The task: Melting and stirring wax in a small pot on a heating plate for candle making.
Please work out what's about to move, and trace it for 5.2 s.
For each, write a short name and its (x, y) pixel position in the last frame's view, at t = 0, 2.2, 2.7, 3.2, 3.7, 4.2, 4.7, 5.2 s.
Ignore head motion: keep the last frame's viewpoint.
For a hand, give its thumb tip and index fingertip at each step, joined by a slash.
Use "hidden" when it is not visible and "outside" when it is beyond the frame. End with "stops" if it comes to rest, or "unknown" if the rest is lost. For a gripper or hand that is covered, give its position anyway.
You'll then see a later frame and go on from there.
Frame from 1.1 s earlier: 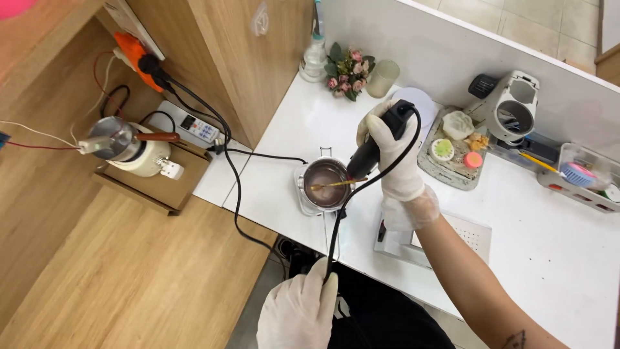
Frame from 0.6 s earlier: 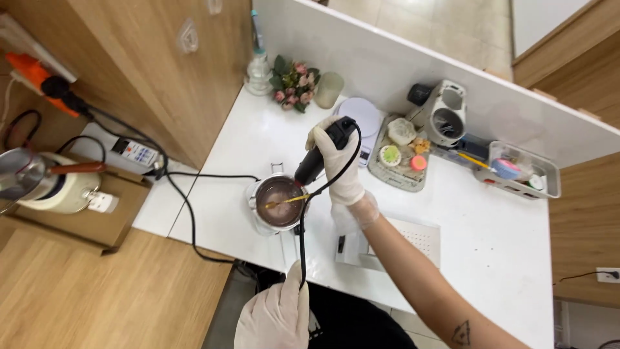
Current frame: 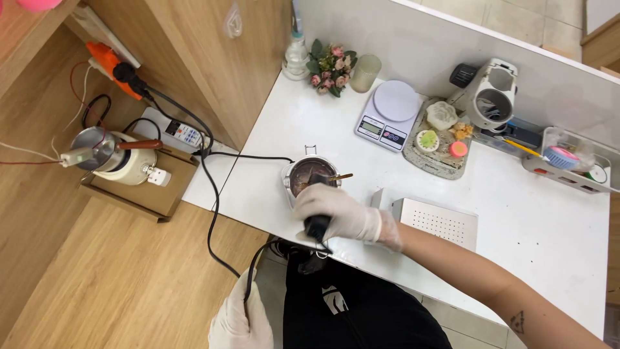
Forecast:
black heat gun with red nozzle: (318, 207) (304, 208) (305, 204) (304, 205) (300, 209) (314, 203) (337, 188) (341, 175)
right hand: (300, 239)/(297, 220) (290, 247)/(282, 225) (292, 244)/(282, 223) (286, 239)/(284, 220) (282, 249)/(282, 223) (303, 243)/(297, 220) (319, 205)/(328, 182) (352, 173)/(354, 155)

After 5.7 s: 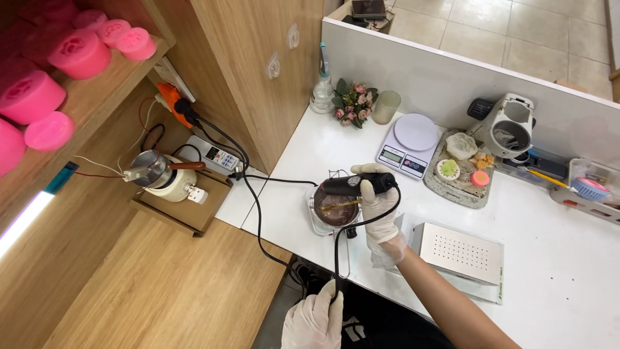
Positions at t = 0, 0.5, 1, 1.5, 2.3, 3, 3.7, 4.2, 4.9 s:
black heat gun with red nozzle: (356, 185) (353, 189) (346, 195) (354, 193) (364, 196) (365, 200) (359, 192) stops
left hand: (339, 300)/(332, 282) (341, 302)/(333, 284) (337, 312)/(328, 294) (347, 314)/(337, 297) (350, 305)/(342, 285) (351, 308)/(343, 289) (357, 302)/(349, 283) (359, 299)/(351, 280) (363, 303)/(355, 286)
right hand: (363, 184)/(367, 170) (362, 186)/(363, 173) (350, 189)/(355, 176) (366, 185)/(368, 178) (384, 194)/(378, 190) (384, 192)/(379, 188) (381, 180)/(376, 179) stops

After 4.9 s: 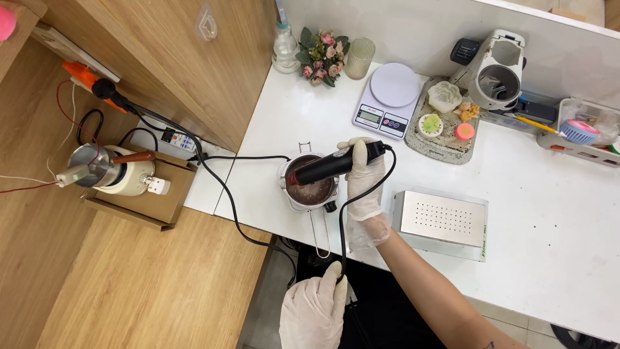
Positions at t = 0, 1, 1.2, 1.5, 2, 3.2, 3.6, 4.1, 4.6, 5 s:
black heat gun with red nozzle: (335, 164) (334, 165) (335, 166) (342, 165) (337, 150) (322, 136) (314, 137) (317, 138) (315, 138) (308, 134)
left hand: (344, 282)/(335, 264) (339, 277)/(330, 259) (341, 278)/(334, 260) (343, 277)/(336, 259) (340, 264)/(331, 260) (374, 269)/(362, 246) stops
right hand: (359, 142)/(352, 145) (358, 143)/(351, 146) (360, 145)/(353, 147) (362, 142)/(353, 147) (356, 128)/(351, 134) (314, 129)/(312, 125) (307, 130)/(306, 128) (311, 131)/(307, 128) (307, 131)/(308, 128) (302, 125)/(305, 123)

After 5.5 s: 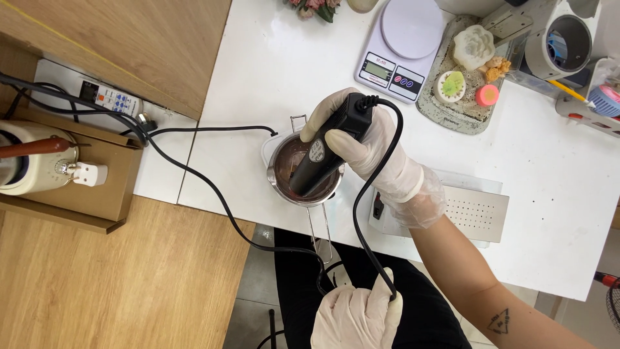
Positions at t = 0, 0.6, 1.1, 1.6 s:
black heat gun with red nozzle: (329, 147) (354, 145) (368, 163) outside
left hand: (395, 300)/(382, 269) (401, 303)/(387, 274) (385, 320)/(375, 292) outside/(267, 317)
right hand: (323, 139)/(319, 123) (339, 143)/(336, 127) (355, 167)/(353, 146) outside

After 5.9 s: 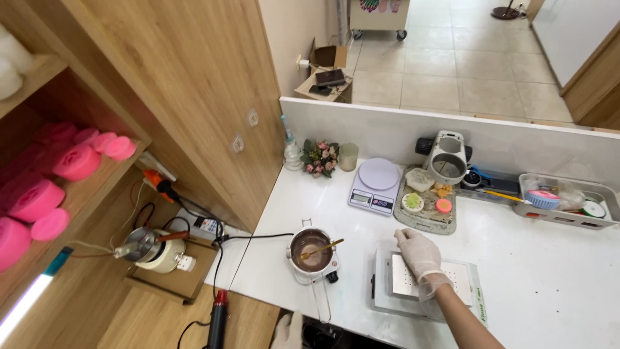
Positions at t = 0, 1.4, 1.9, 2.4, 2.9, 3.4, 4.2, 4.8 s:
gold stirring spoon: (323, 248) (323, 248) (323, 248) (321, 245) (311, 247) (307, 246) (314, 230) (307, 231)
left hand: (298, 314)/(296, 314) (325, 293)/(348, 308) (318, 289)/(339, 303) (318, 284)/(340, 296) (320, 281)/(343, 294) (320, 281)/(343, 293) (319, 282)/(342, 293) (332, 278)/(353, 281)
right hand: (397, 233)/(400, 236) (398, 236)/(403, 238) (355, 234)/(357, 230) (335, 227)/(341, 238) (318, 231)/(329, 240) (310, 231)/(319, 237) (314, 227)/(329, 224) (312, 230)/(327, 225)

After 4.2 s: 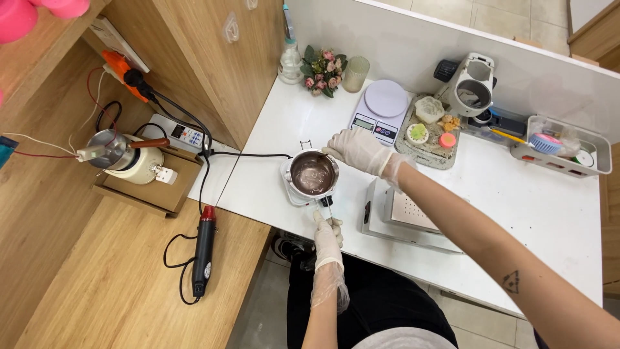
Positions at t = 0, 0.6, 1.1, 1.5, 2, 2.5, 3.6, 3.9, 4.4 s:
gold stirring spoon: (323, 155) (319, 155) (325, 163) (329, 169) (319, 156) (321, 161) (324, 177) (327, 168) (327, 169)
left hand: (315, 211)/(338, 224) (327, 208)/(348, 214) (327, 205)/(350, 209) (329, 205)/(352, 208) (329, 206)/(351, 208) (331, 208)/(351, 207) (331, 207)/(353, 208) (327, 205)/(350, 207) (326, 204)/(351, 206)
right hand: (324, 151)/(339, 151) (321, 154)/(338, 151) (325, 157)/(346, 158) (327, 157)/(345, 163) (321, 157)/(336, 153) (329, 166)/(341, 164) (320, 167)/(338, 172) (325, 159)/(345, 165) (328, 161)/(345, 169)

